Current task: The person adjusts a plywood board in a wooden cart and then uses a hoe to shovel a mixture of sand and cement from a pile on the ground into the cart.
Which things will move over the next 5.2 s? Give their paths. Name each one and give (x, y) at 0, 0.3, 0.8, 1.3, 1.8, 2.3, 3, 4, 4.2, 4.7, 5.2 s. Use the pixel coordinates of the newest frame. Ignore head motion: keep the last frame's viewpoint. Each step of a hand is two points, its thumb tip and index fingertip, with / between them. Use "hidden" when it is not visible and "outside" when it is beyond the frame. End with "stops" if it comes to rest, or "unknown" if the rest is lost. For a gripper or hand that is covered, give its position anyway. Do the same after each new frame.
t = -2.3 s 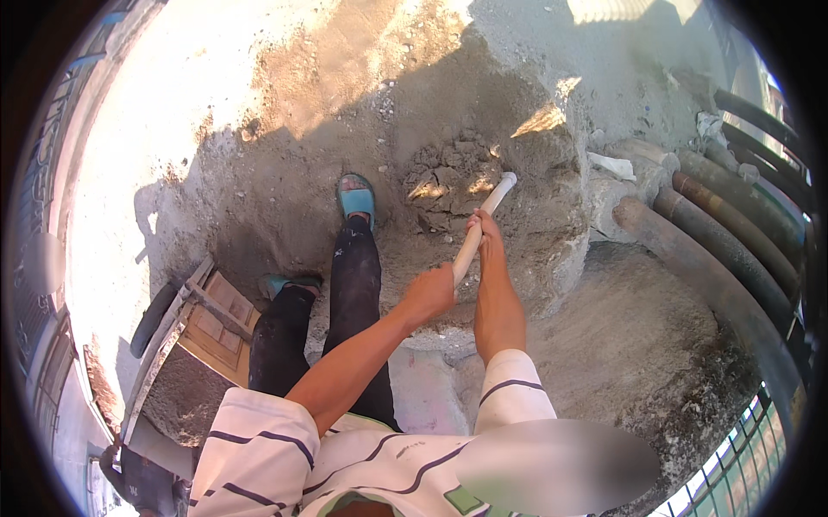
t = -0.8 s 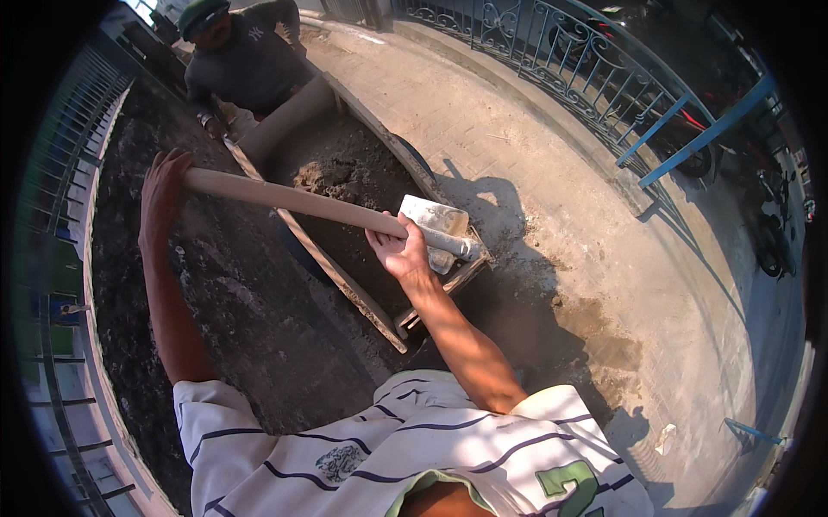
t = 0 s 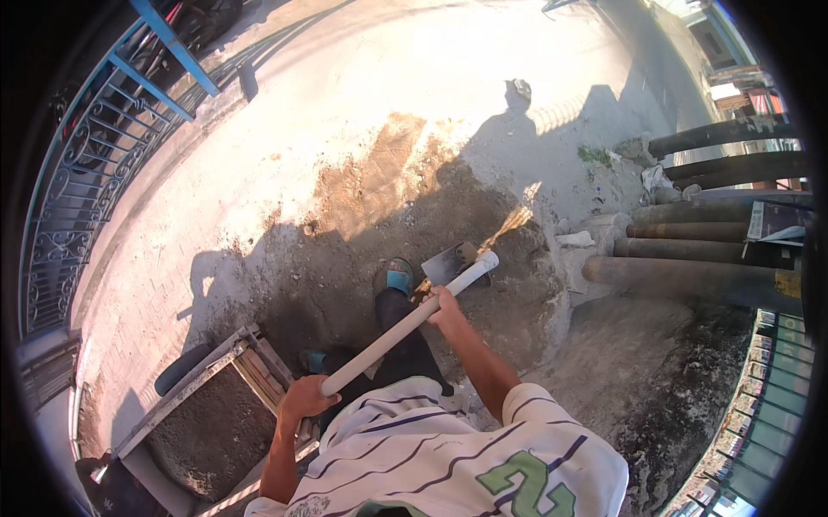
wooden-handled hoe: (420, 314) (470, 249) (481, 206) (458, 240) (441, 245) (223, 438) (237, 374) (305, 291) (290, 297) (366, 368) (346, 359)
left hand: (340, 401)/(331, 390) (424, 320)/(418, 312) (484, 241)/(478, 242) (460, 276)/(453, 278) (439, 291)/(429, 285) (199, 502)/(194, 498) (249, 464)/(246, 463) (348, 316)/(346, 320) (329, 315)/(325, 318) (395, 386)/(395, 387) (368, 381)/(366, 386)
right hand: (432, 287)/(435, 289) (477, 232)/(478, 235) (476, 193)/(481, 198) (452, 232)/(455, 234) (446, 233)/(449, 235) (234, 376)/(237, 379) (238, 317)/(242, 323) (298, 278)/(299, 275) (278, 288)/(280, 286) (357, 359)/(361, 358) (340, 346)/(346, 343)

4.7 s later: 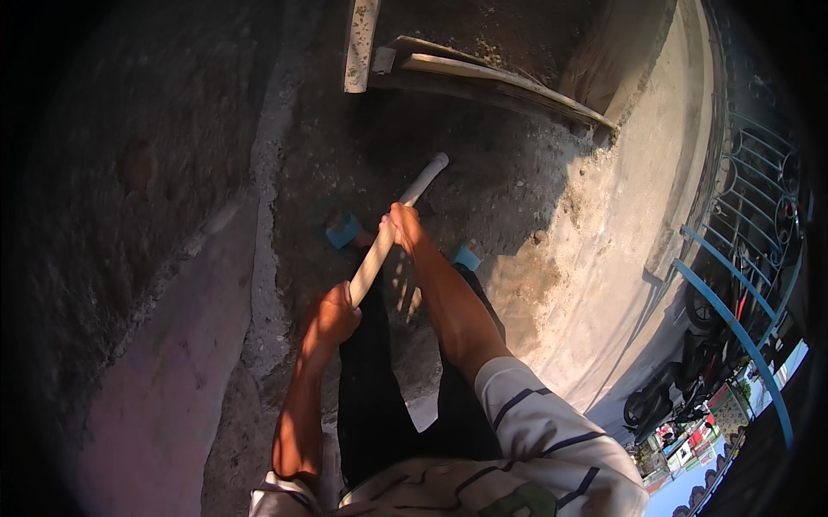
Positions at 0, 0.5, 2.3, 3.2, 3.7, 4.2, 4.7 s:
wooden-handled hoe: (388, 234) (459, 277) (552, 404) (345, 339) (350, 360) (388, 399) (725, 505)
left hand: (359, 307)/(351, 296) (452, 373)/(441, 357) (474, 497)/(473, 485) (376, 399)/(366, 388) (377, 410)/(369, 400) (410, 503)/(384, 488) unknown
right hand: (394, 201)/(390, 205) (453, 233)/(446, 239) (588, 315)/(583, 320) (343, 341)/(349, 338) (341, 337)/(343, 341) (376, 338)/(378, 344) (628, 146)/(638, 169)

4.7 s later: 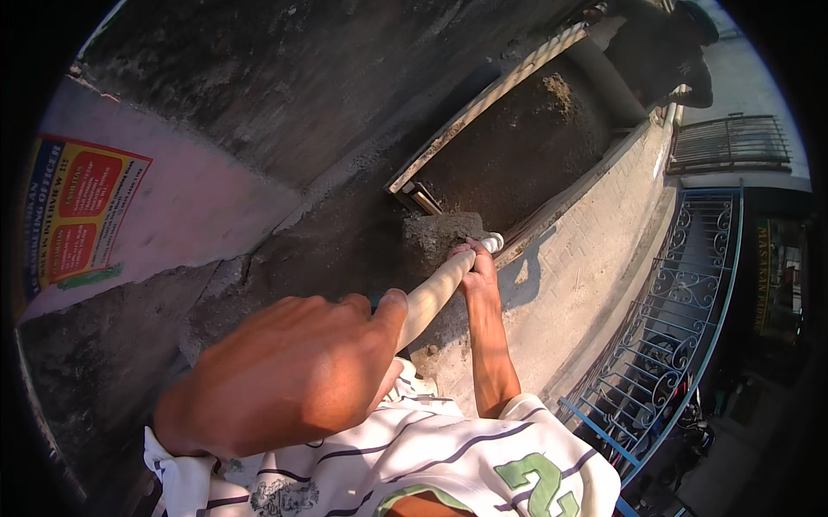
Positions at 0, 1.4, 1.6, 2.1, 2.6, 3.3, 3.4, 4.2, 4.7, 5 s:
wooden-handled hoe: (449, 274) (301, 297) (297, 310) (318, 315) (431, 285) (425, 269) (397, 299) (314, 294) (305, 325) (331, 332)
left hand: (368, 380)/(362, 327) (295, 360)/(289, 358) (293, 369)/(288, 367) (296, 377)/(290, 348) (337, 399)/(335, 335) (343, 335)/(341, 327) (324, 373)/(321, 369) (305, 355)/(302, 353) (294, 370)/(286, 360) (305, 373)/(300, 350)
right hand: (452, 232)/(453, 240) (301, 273)/(302, 276) (297, 291)/(298, 295) (324, 297)/(328, 300) (464, 247)/(469, 254) (442, 244)/(444, 246) (395, 281)/(399, 281) (318, 270)/(320, 275) (310, 313)/(309, 315) (340, 317)/(342, 318)

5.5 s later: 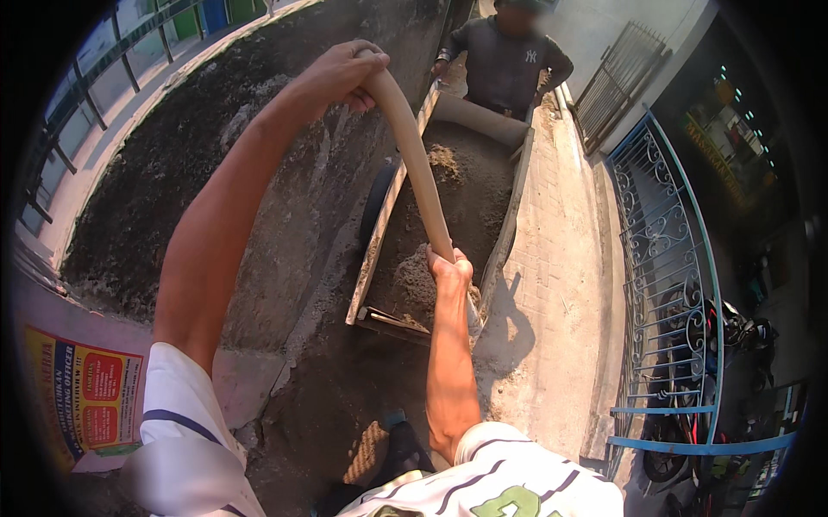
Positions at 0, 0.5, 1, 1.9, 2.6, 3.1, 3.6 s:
wooden-handled hoe: (428, 200) (406, 361) (346, 438) (348, 417) (341, 456) (353, 479) (459, 169)
left hand: (390, 57)/(386, 64) (277, 325)/(278, 322) outside (351, 462)/(347, 459) (340, 512)/(334, 512) (307, 478)/(305, 471) outside
right hand: (452, 250)/(447, 241) (456, 361)/(454, 364) (345, 426)/(346, 426) (359, 407)/(356, 404) (344, 431)/(345, 440) (371, 468)/(369, 470) (470, 215)/(457, 205)

